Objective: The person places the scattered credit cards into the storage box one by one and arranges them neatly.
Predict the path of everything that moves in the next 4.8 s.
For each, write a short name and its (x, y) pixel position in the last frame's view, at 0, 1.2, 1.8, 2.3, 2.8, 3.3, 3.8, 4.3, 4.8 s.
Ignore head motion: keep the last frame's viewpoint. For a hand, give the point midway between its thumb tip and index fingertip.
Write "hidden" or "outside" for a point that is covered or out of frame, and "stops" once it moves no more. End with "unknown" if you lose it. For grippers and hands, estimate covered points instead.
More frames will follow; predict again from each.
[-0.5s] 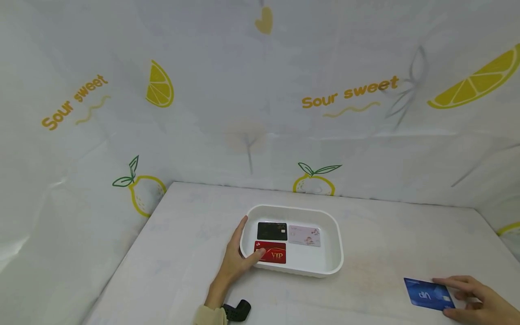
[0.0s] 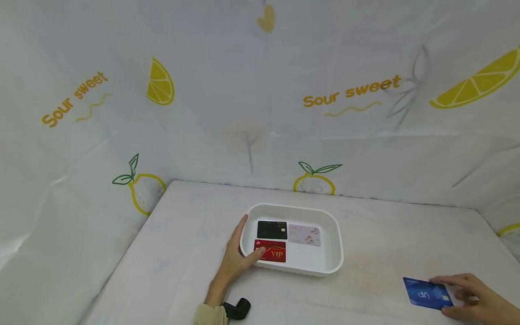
blue VIP card: (428, 293) (429, 289) (406, 273) (374, 258) (337, 247) (309, 245) (304, 250) stops
right hand: (444, 298) (441, 291) (419, 274) (384, 261) (346, 250) (318, 249) (313, 253) stops

